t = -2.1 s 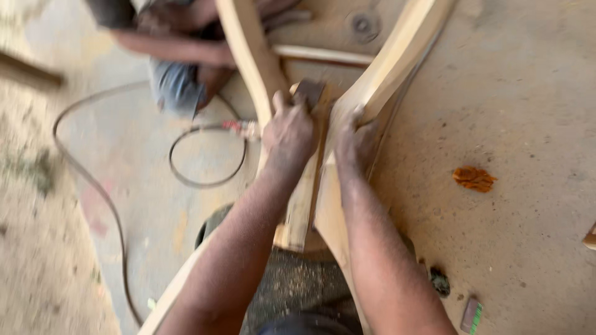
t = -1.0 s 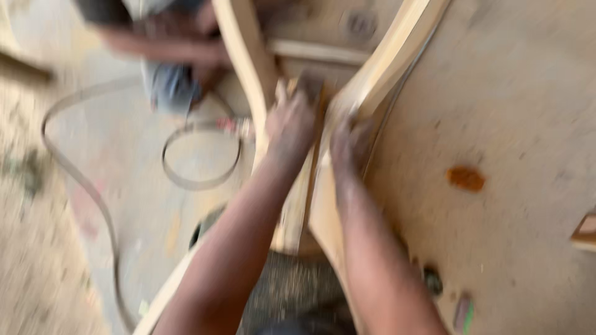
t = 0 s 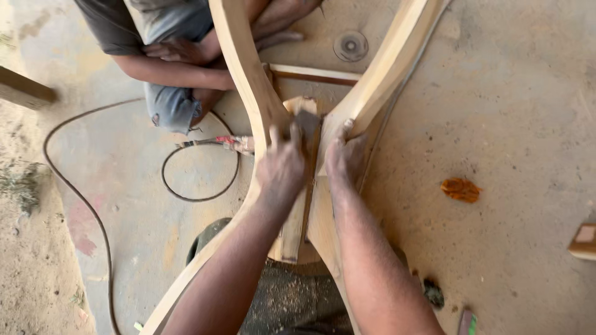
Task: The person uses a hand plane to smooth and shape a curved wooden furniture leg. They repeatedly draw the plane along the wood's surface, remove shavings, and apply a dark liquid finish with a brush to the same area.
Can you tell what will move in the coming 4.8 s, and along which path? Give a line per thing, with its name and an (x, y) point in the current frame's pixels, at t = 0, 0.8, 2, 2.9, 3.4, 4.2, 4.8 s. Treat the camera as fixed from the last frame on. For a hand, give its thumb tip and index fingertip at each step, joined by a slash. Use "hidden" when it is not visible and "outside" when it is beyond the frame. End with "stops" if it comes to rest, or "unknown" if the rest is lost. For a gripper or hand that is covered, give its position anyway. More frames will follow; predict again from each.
wooden furniture base with curved legs: (302, 184) (309, 167) (298, 183) (298, 179) (296, 178) (252, 176) (223, 185)
slotted metal plane blade: (304, 129) (197, 256) (67, 261) (86, 252) (96, 247) (30, 249) outside
left hand: (301, 141)/(294, 110) (210, 287)/(187, 263) (102, 277)/(61, 277) (45, 283)/(58, 279) (116, 254)/(87, 259) (70, 268)/(39, 276) outside/(58, 318)
right hand: (348, 123)/(362, 127) (324, 152)/(371, 126) (367, 291)/(330, 278) (350, 289)/(318, 288) (390, 273)/(353, 268) (302, 299)/(278, 291) (282, 277)/(285, 253)

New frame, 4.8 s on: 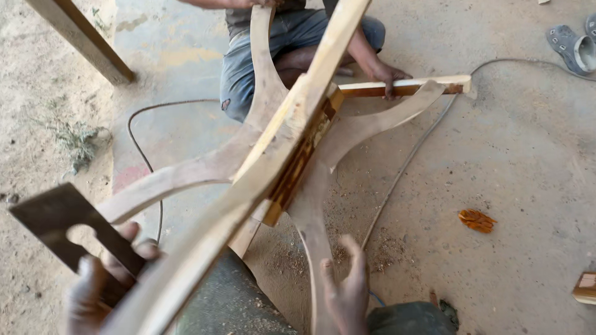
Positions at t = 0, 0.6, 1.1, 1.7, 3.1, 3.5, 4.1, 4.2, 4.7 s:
wooden furniture base with curved legs: (298, 158) (330, 150) (352, 188) (334, 195) stops
slotted metal plane blade: (82, 242) (126, 206) (159, 242) (104, 209) hidden hidden hidden hidden hidden
long thin wooden stick: (450, 318) (450, 318) (450, 318) (450, 318) (450, 318) (450, 318) outside outside outside
left hand: (97, 259)/(130, 242) (131, 214)/(163, 205) (159, 254)/(178, 246) (134, 237)/(144, 218) unknown
right hand: (318, 262)/(315, 248) (374, 269)/(362, 272) (388, 327)/(382, 316) (385, 311)/(410, 282) outside outside outside outside outside

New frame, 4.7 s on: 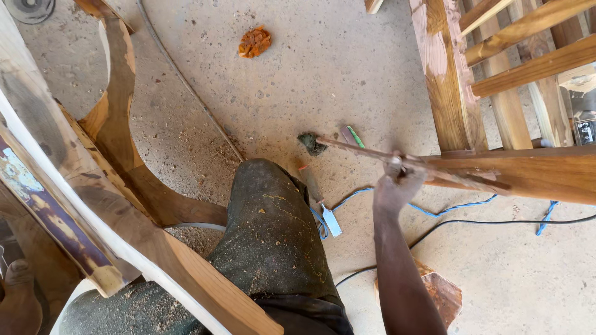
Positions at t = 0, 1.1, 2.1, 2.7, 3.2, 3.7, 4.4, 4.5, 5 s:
slotted metal plane blade: hidden outside outside (1, 252) (5, 254) (5, 251) stops
long thin wooden stick: (410, 165) (382, 172) (359, 164) (326, 163) (330, 154) (336, 126) (313, 149) (317, 147) (315, 143)
dark green rag wad: (312, 143) (300, 135) (276, 134) (251, 128) (245, 126) (241, 132) (232, 126) stops
left hand: (33, 271)/(22, 263) (21, 268)/(13, 261) (27, 274)/(23, 283) (30, 267)/(19, 292) (35, 263)/(20, 294) (37, 263)/(22, 298) (38, 258)/(22, 291) stops
right hand: (395, 159)/(408, 156) (375, 171)/(381, 172) (356, 163)/(364, 163) (331, 161)/(328, 157) (335, 157)/(341, 157) (334, 126)/(335, 125) (318, 146)/(321, 147) (324, 147)/(330, 148) (319, 142)/(327, 141)

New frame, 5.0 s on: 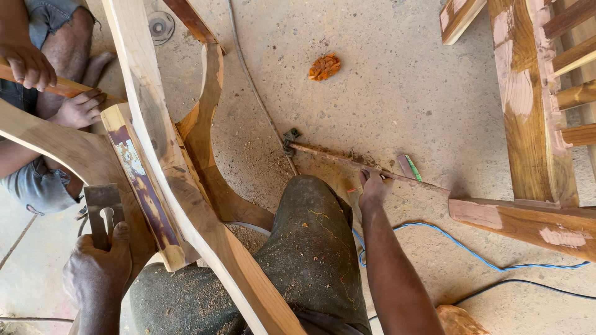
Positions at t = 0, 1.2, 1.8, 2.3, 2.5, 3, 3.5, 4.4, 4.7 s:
wooden furniture base with curved legs: (143, 186) (143, 186) (143, 186) (143, 186) (143, 186) (143, 186) (143, 186) (168, 166) (155, 171)
slotted metal plane blade: (106, 216) (87, 223) (256, 141) (272, 149) (273, 152) (294, 140) (103, 175) (101, 272) (100, 267)
long thin wooden stick: (369, 168) (360, 168) (359, 171) (362, 185) (366, 189) (387, 193) (381, 108) (228, 138) (246, 160)
dark green rag wad: (291, 141) (285, 141) (285, 139) (285, 143) (289, 144) (312, 137) (237, 98) (138, 185) (161, 173)
left hand: (125, 227)/(110, 251) (93, 237)/(86, 252) (248, 147)/(244, 147) (267, 153)/(262, 152) (273, 155)/(270, 158) (282, 145)/(278, 149) (96, 194)/(108, 187) (102, 294)/(102, 285) (102, 289)/(101, 280)
right hand: (374, 167)/(383, 167) (366, 167)/(375, 169) (362, 168)/(368, 168) (363, 182)/(369, 185) (365, 188)/(371, 191) (396, 192)/(391, 188) (397, 109)/(395, 111) (230, 152)/(224, 135) (250, 167)/(247, 157)

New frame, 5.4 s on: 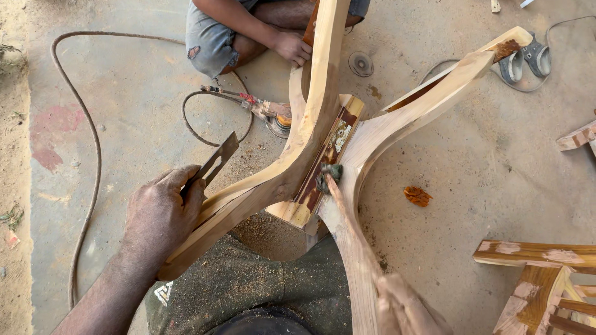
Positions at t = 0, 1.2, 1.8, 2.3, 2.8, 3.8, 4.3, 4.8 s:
long thin wooden stick: (372, 265) (368, 253) (359, 272) (356, 259) (392, 226) (385, 234) (355, 271) (402, 265)
dark green rag wad: (329, 177) (323, 168) (320, 186) (314, 173) (346, 135) (327, 138) (297, 195) (335, 162)
right hand: (380, 297)/(379, 278) (372, 263)/(373, 252) (363, 273)/(360, 265) (357, 278)/(353, 269) (386, 236)/(383, 227) (377, 229)/(375, 220) (376, 284)/(374, 273) (400, 270)/(401, 254)

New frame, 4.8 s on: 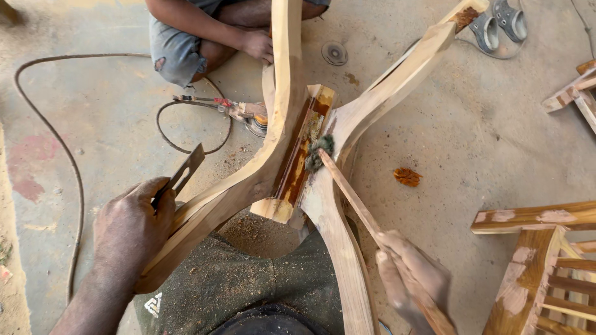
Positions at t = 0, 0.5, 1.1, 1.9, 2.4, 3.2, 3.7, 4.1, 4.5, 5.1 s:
slotted metal plane blade: (182, 175) (180, 176) (170, 176) (307, 181) (320, 120) (327, 90) (301, 160) (325, 99) (322, 113) (314, 100)
long thin wooden stick: (382, 242) (511, 257) (376, 282) (371, 243) stops
dark green rag wad: (319, 153) (354, 159) (354, 159) (354, 159) (354, 159) (354, 159) (354, 159) hidden hidden hidden
left hand: (170, 193)/(168, 183) (166, 196)/(162, 186) (156, 201)/(152, 188) (295, 168)/(302, 177) (325, 130)/(319, 134) (327, 104)/(318, 98) (298, 161)/(294, 160) (318, 108)/(312, 106) (305, 132)/(301, 132) (310, 125)/(300, 122)
right hand: (388, 249)/(387, 233) (540, 269)/(525, 252) (392, 298)/(373, 297) (319, 179)/(313, 173) (330, 108)/(325, 106) (328, 86)/(322, 80) (317, 141)/(307, 142) (330, 92)/(324, 99) (319, 106)/(320, 125) (312, 91)/(311, 108)

